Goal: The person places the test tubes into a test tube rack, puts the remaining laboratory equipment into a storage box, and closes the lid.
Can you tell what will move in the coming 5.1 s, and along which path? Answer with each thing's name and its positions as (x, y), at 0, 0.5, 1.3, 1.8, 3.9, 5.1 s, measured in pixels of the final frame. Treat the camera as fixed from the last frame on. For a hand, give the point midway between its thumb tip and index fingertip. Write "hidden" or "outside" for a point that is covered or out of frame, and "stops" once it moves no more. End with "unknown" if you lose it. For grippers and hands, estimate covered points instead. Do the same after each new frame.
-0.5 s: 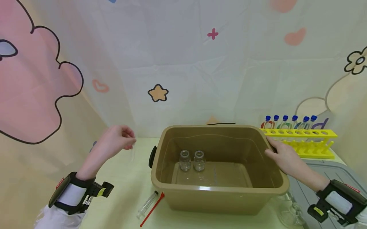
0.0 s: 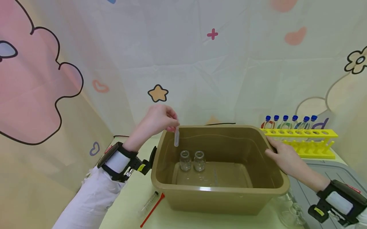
clear plastic pipette: (177, 126) (212, 142) (222, 158) hidden (223, 178) (223, 178)
left hand: (181, 123) (214, 142) (224, 157) unknown

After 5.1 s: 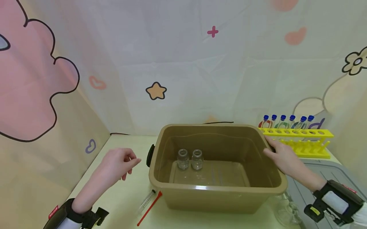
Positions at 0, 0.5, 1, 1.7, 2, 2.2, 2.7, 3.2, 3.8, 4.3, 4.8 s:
red plastic spoon: (150, 209) (150, 209) (150, 209) (151, 208) (152, 207) (152, 205) (133, 180) (136, 146) (181, 126) (222, 144) (231, 153)
left hand: (145, 160) (147, 191) (154, 197) (155, 198) (155, 198) (154, 197) (138, 177) (144, 146) (185, 127) (220, 142) (228, 151)

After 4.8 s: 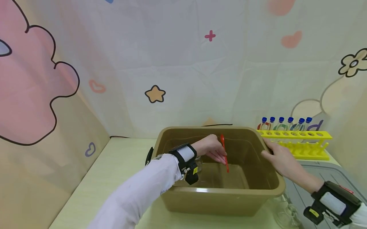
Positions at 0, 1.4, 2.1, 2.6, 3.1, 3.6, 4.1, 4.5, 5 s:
red plastic spoon: (225, 154) (229, 183) (227, 183) (227, 178) stops
left hand: (226, 153) (229, 177) (228, 180) unknown

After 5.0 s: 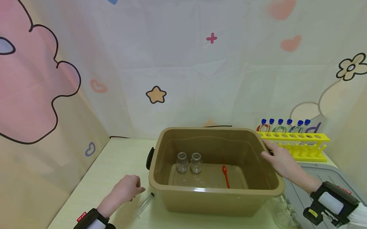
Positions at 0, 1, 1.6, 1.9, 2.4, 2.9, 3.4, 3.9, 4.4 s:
clear plastic syringe: (144, 205) (145, 203) (132, 181) (122, 170) (124, 149) (146, 128) (183, 120) (212, 126) (228, 136)
left hand: (147, 185) (150, 197) (138, 179) (131, 167) (132, 146) (153, 127) (186, 120) (212, 125) (229, 136)

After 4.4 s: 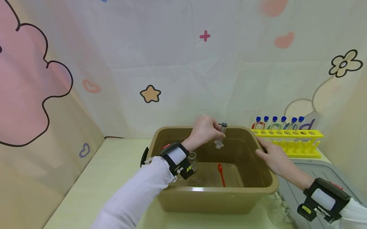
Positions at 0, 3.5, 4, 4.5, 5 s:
clear plastic syringe: (221, 135) (228, 179) stops

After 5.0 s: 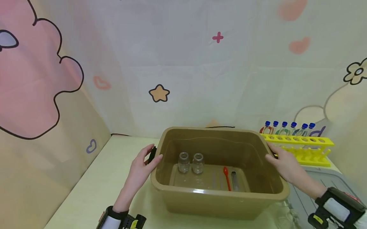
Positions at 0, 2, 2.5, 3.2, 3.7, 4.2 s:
small clear glass flask: (283, 209) hidden (289, 180) (261, 137) (195, 160) (185, 167)

